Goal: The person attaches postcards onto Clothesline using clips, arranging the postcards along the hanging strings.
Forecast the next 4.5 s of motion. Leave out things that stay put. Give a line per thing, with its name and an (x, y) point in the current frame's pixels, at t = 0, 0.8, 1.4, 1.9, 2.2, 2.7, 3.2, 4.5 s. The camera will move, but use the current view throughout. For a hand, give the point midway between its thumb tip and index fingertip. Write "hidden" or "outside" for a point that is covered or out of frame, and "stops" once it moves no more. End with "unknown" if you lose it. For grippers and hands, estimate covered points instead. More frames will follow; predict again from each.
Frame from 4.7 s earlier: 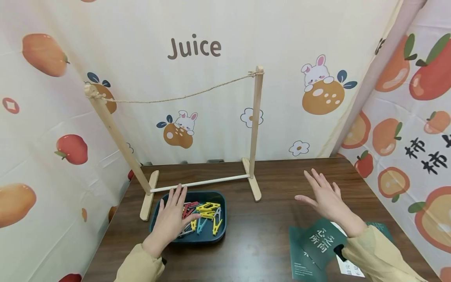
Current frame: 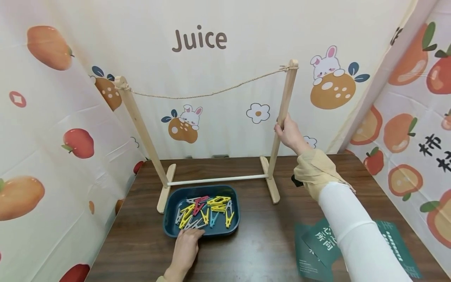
wooden clothesline stand with twine: (218, 180) (227, 180) (237, 180) (241, 180) stops
dark blue tray of clips: (202, 211) (215, 209) (225, 208) (231, 206) (233, 206) stops
gray clothespin: (195, 222) (209, 221) (218, 219) (225, 218) (226, 217) (228, 216) (227, 215) hidden
left hand: (199, 237) (213, 234) (223, 233) (229, 231) (231, 231) (234, 229) (235, 228) (234, 215)
right hand: (278, 121) (293, 123) (305, 124) (312, 124) (317, 125) (317, 126) (317, 125) (299, 175)

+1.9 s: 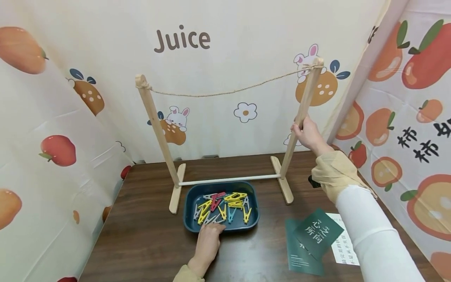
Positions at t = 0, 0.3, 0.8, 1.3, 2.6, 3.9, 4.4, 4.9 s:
left hand: (220, 232) (222, 231) (225, 229) (226, 228) (224, 216) stops
right hand: (297, 122) (302, 122) (302, 123) (302, 122) (286, 172) (261, 202) stops

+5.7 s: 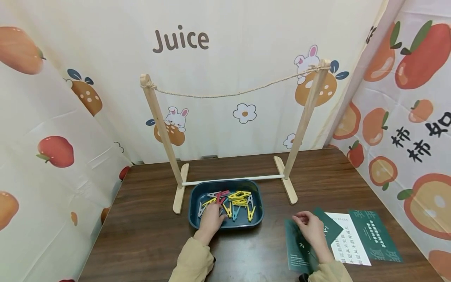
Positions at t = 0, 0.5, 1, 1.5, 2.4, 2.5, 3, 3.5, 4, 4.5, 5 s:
green postcard reading 心之所向: (319, 231) (319, 231) (319, 231) (316, 233) (315, 232) (315, 231) (314, 228) (314, 226) (310, 217) (294, 203) (276, 190)
gray clothespin: (218, 211) (216, 208) (213, 209) (212, 211) (211, 213) (211, 213) (210, 210) (208, 208) (205, 204) (200, 197) (192, 184)
left hand: (225, 215) (221, 207) (220, 205) (221, 207) (220, 210) (219, 210) (216, 209) (213, 208) (210, 205) (204, 200) (195, 186)
right hand: (298, 219) (319, 227) (332, 231) (331, 231) (331, 233) (330, 231) (329, 222) (331, 215) (323, 211) (305, 194) (287, 179)

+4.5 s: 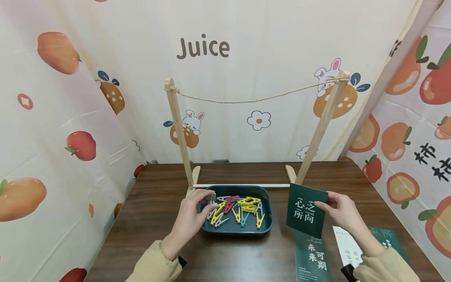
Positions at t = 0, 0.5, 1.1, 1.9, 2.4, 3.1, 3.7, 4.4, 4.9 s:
green postcard reading 心之所向: (307, 211) (289, 196) (262, 185) (236, 169) (219, 158) (202, 146) (194, 134) (192, 125) (190, 123)
gray clothespin: (212, 198) (206, 185) (195, 164) (193, 137) (191, 124) (184, 106) (186, 91) (190, 86) (191, 87)
left hand: (216, 201) (208, 187) (197, 165) (194, 137) (192, 123) (186, 100) (188, 83) (193, 77) (194, 77)
right hand: (317, 203) (299, 187) (271, 178) (244, 161) (226, 149) (210, 137) (201, 124) (200, 115) (198, 113)

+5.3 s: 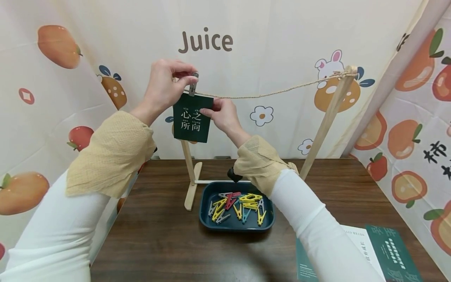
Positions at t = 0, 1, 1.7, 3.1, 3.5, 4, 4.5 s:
gray clothespin: (193, 84) (194, 90) (195, 91) stops
left hand: (197, 73) (197, 80) (197, 81) (191, 80) (195, 101) (209, 136) (217, 165)
right hand: (201, 107) (200, 106) (201, 108) (215, 118) (224, 132) (240, 153) (254, 172)

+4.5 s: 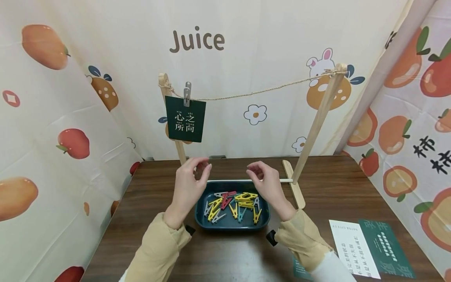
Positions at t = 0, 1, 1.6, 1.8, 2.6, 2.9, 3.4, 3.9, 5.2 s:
gray clothespin: (218, 218) (218, 218) (218, 218) hidden hidden hidden hidden (220, 205) (218, 204)
left hand: (210, 164) (221, 194) (225, 201) (224, 205) (224, 216) (225, 216) (224, 214) (223, 207) (225, 200)
right hand: (247, 171) (266, 194) (267, 200) (267, 200) (267, 200) (267, 200) (268, 200) (275, 210) (312, 241)

